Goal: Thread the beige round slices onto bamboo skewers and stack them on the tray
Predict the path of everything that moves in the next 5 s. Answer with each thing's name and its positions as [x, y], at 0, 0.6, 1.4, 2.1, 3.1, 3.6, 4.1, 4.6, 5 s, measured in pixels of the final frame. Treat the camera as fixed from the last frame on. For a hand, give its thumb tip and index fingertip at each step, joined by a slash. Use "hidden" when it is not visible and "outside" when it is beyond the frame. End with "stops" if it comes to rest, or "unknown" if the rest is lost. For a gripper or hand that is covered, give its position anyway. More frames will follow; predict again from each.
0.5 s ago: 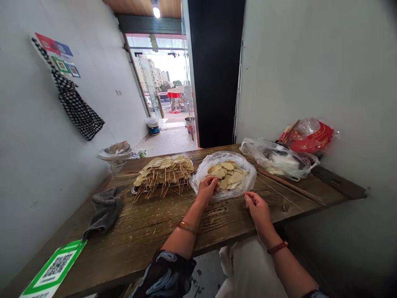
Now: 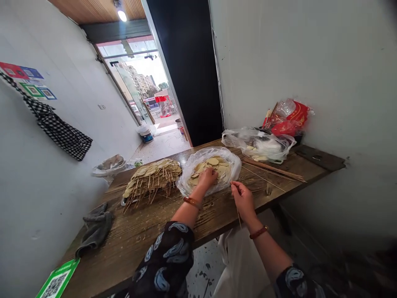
thin bamboo skewer: [236, 205] [237, 206] [232, 206] [224, 205] [221, 202] stops
left hand: [216, 174]/[216, 174] [217, 172]/[217, 172] [207, 178]/[206, 177] unknown
right hand: [233, 186]/[230, 183] [233, 186]/[229, 184] [224, 194]/[221, 191] [220, 201]/[218, 199] stops

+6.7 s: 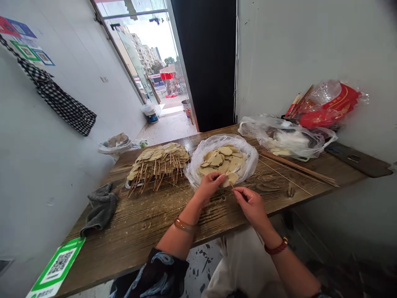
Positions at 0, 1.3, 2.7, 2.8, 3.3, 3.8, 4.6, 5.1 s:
beige round slice: [230, 180] [230, 179] [224, 187] [224, 186] [224, 186] [225, 186] [225, 186] [228, 183]
beige round slice: hidden [211, 162] [206, 169] [207, 168] [210, 170] [209, 171] [212, 171] [218, 172]
left hand: [226, 174]/[225, 179] [215, 161]/[212, 162] [214, 171]/[212, 169] [214, 171]/[212, 169] [217, 173]/[216, 172] [213, 171]/[213, 170] [218, 173]/[217, 171] [218, 172]/[220, 171]
right hand: [236, 191]/[231, 192] [237, 192]/[232, 193] [233, 198]/[229, 200] [232, 197]/[229, 199] [232, 197]/[229, 198] [233, 199]/[229, 198] [233, 197]/[229, 198] [235, 194]/[232, 194]

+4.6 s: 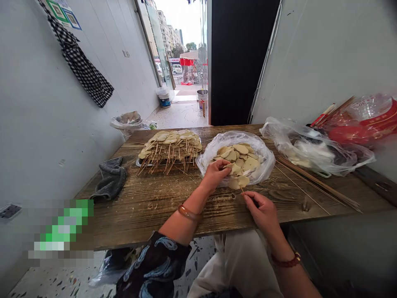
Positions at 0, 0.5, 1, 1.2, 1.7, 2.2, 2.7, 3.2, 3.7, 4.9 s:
thin bamboo skewer: [243, 192] [248, 191] [247, 190] [246, 190] [243, 191] [244, 190] [245, 191] [246, 190] [249, 192] [261, 186]
beige round slice: [239, 183] [242, 181] [242, 181] [241, 181] [236, 177] [239, 181] [241, 184] [244, 183] [248, 187] [262, 184]
beige round slice: [228, 166] [234, 167] [233, 168] [234, 167] [230, 166] [234, 169] [238, 174] [242, 174] [247, 178] [262, 176]
left hand: [234, 169]/[232, 167] [237, 167]/[236, 167] [240, 174]/[238, 172] [239, 170]/[240, 168] [236, 169]/[235, 167] [242, 173]/[241, 173] [239, 168]/[238, 173] [244, 173]/[243, 174] [251, 178]/[249, 180] [218, 167]/[222, 165]
right hand: [246, 196]/[241, 196] [249, 194]/[244, 193] [248, 194]/[243, 194] [248, 194]/[243, 193] [246, 196]/[241, 195] [247, 195]/[242, 195] [247, 194]/[243, 195] [248, 194]/[243, 194] [251, 195]/[247, 197] [262, 193]/[256, 194]

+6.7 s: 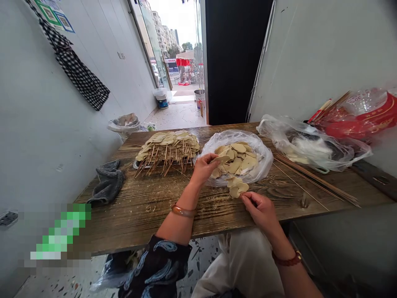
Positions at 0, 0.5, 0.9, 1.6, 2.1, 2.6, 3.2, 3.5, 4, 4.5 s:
beige round slice: [238, 190] [239, 189] [239, 190] [239, 189] [240, 189] [242, 187] [237, 183] [239, 182] [232, 179] [235, 180]
beige round slice: [234, 183] [236, 183] [235, 183] [235, 183] [237, 182] [240, 180] [235, 176] [237, 174] [232, 171] [234, 173]
beige round slice: [221, 157] [222, 160] [221, 160] [223, 163] [225, 162] [229, 168] [225, 166] [226, 166] stops
left hand: [222, 162]/[220, 160] [225, 164]/[223, 162] [223, 162]/[221, 160] [226, 164]/[224, 163] [228, 165]/[225, 160] [231, 165]/[233, 164] [233, 166]/[233, 166] [233, 167]/[235, 165] [231, 165]/[234, 163] [233, 164]/[236, 162]

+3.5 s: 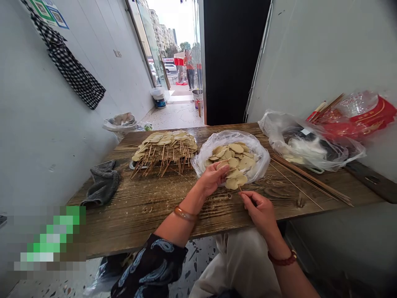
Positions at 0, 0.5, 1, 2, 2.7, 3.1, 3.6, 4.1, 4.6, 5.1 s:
thin bamboo skewer: [239, 188] [235, 186] [236, 186] [252, 184] [254, 184] [253, 184] [252, 184] [239, 191] [258, 183] [266, 180]
beige round slice: [236, 182] [230, 179] [233, 181] [253, 181] [255, 181] [253, 180] [253, 181] [237, 189] [258, 181] [266, 178]
beige round slice: [234, 175] [229, 172] [232, 173] [251, 173] [254, 172] [252, 172] [251, 173] [234, 182] [258, 172] [266, 169]
beige round slice: [224, 166] [224, 167] [227, 167] [251, 163] [255, 162] [252, 162] [252, 163] [229, 172] [258, 162] [266, 159]
left hand: [231, 167]/[232, 166] [229, 165]/[232, 164] [230, 165]/[234, 163] [216, 156]/[217, 156] [221, 168]/[224, 167] [220, 169]/[222, 165] [218, 160]/[216, 161] [212, 157]/[209, 155] [214, 165]/[217, 160] [222, 167]/[222, 167]
right hand: [242, 195]/[238, 197] [240, 196]/[235, 198] [241, 195]/[236, 195] [253, 192]/[248, 189] [255, 192]/[250, 188] [254, 192]/[249, 188] [253, 193]/[248, 190] [243, 199]/[239, 198] [258, 192]/[253, 189] [267, 189]/[260, 187]

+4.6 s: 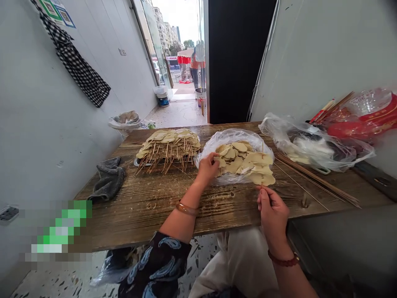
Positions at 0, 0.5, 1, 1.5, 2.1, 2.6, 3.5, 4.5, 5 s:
thin bamboo skewer: [262, 181] [270, 179] [267, 180] [265, 180] [255, 183] [243, 191] stops
beige round slice: [262, 180] [270, 177] [267, 178] [265, 178] [255, 181] [242, 189] stops
beige round slice: [262, 171] [270, 168] [268, 169] [265, 169] [253, 173] [238, 181] stops
beige round slice: [262, 161] [271, 158] [268, 159] [265, 159] [250, 162] [231, 173] stops
left hand: [217, 163]/[220, 158] [225, 166]/[226, 165] [229, 165]/[231, 165] [223, 151]/[223, 152] [227, 150]/[224, 150] [220, 153]/[219, 154] stops
right hand: [262, 191]/[257, 187] [271, 188]/[264, 185] [269, 189]/[261, 186] [268, 189]/[259, 187] [259, 193]/[252, 191] [249, 198]/[243, 199] stops

